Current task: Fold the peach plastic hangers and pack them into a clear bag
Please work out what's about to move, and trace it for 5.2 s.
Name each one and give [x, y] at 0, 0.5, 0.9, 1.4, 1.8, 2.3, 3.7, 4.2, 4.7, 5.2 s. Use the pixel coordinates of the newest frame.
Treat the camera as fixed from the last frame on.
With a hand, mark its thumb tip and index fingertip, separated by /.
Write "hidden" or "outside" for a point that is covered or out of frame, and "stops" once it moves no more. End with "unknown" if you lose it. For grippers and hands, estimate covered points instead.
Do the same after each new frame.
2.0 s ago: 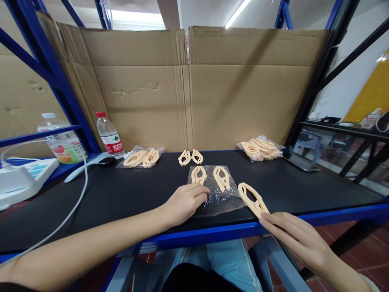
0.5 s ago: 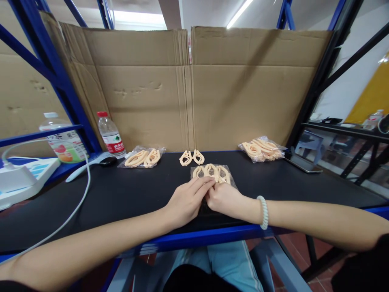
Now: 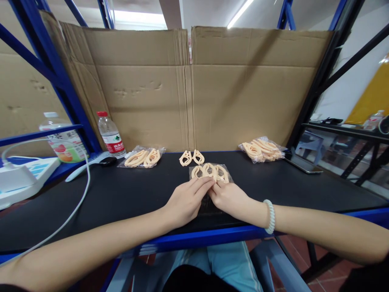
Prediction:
folded peach plastic hanger: [198, 157] [198, 157] [198, 157] [201, 158] [221, 161] [245, 181] [263, 214] [228, 188] [221, 175] [220, 173]
left hand: [196, 198]/[216, 183] [198, 189]/[195, 191] [191, 181]/[183, 185] [193, 185]/[186, 190] [197, 187]/[196, 189] [206, 204]/[216, 207] [197, 202]/[221, 191] [193, 205]/[221, 184] [193, 207]/[221, 185] [194, 208]/[222, 188]
right hand: [214, 191]/[209, 187] [227, 156]/[223, 159] [208, 154]/[198, 151] [206, 156]/[199, 156] [230, 163]/[230, 164] [260, 199]/[248, 193] [309, 280]/[288, 251] [231, 207]/[224, 203] [228, 189]/[221, 186] [229, 189]/[224, 189]

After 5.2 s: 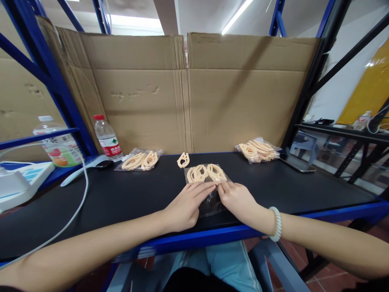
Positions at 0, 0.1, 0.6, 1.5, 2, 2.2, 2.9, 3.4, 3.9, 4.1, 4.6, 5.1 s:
clear plastic bag: [209, 190] [209, 190] [210, 190] [214, 187] [212, 188] [211, 187] [215, 189] [218, 192] [218, 192] [216, 191] [218, 193] [217, 194]
folded peach plastic hanger: [216, 174] [215, 173] [216, 174] [219, 176] [218, 178] [217, 178] [216, 177] [219, 179] [220, 179] [218, 180] stops
folded peach plastic hanger: [192, 175] [192, 175] [192, 179] [195, 179] [194, 180] [195, 180] [195, 182] stops
left hand: [192, 209]/[219, 188] [192, 209]/[219, 189] [191, 182]/[191, 166] [189, 185]/[197, 174] [189, 186]/[198, 175] [189, 186]/[198, 171] [190, 186]/[199, 177] [188, 181]/[193, 168] [198, 184]/[206, 174] [201, 192]/[209, 178] [201, 197]/[203, 179] [197, 194]/[199, 186]
right hand: [226, 190]/[222, 190] [226, 190]/[221, 188] [226, 198]/[219, 195] [217, 164]/[211, 172] [211, 176]/[210, 180] [213, 176]/[210, 179] [208, 165]/[202, 166] [208, 168]/[209, 170] [213, 168]/[208, 164] [218, 179]/[210, 170] [214, 176]/[207, 168] [206, 186]/[202, 189]

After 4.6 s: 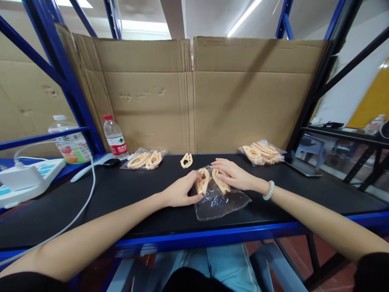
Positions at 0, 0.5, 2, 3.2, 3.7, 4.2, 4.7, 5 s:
folded peach plastic hanger: [186, 161] [186, 161] [210, 165] [252, 198] [256, 186] [215, 184] [214, 179] [214, 179]
left hand: [203, 197]/[206, 179] [199, 194]/[202, 186] [194, 176]/[198, 172] [205, 201]/[210, 196] [197, 192]/[207, 197] [197, 193]/[213, 182] [187, 188]/[199, 183] [193, 204]/[200, 195]
right hand: [217, 176]/[210, 169] [209, 186]/[205, 189] [224, 165]/[217, 165] [262, 230]/[253, 211] [280, 211]/[274, 201] [213, 202]/[212, 202] [249, 196]/[236, 190] [240, 201]/[237, 187]

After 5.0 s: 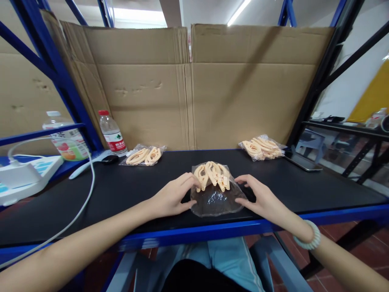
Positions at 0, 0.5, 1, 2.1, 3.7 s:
clear plastic bag: [215, 190] [215, 185] [215, 194] [216, 211] [148, 154]
folded peach plastic hanger: [202, 176] [203, 185] [201, 194] [202, 210] hidden
folded peach plastic hanger: [223, 176] [226, 183] [226, 190] [229, 203] hidden
folded peach plastic hanger: [214, 175] [216, 182] [217, 189] [219, 203] hidden
folded peach plastic hanger: [198, 179] [197, 188] [196, 197] [196, 213] hidden
left hand: [193, 199]/[200, 191] [188, 200]/[190, 205] [191, 201]/[190, 198] [186, 232]/[195, 239] [142, 142]/[138, 140]
right hand: [240, 196]/[237, 182] [247, 193]/[247, 202] [247, 191]/[249, 186] [257, 223]/[247, 220] [165, 147]/[165, 143]

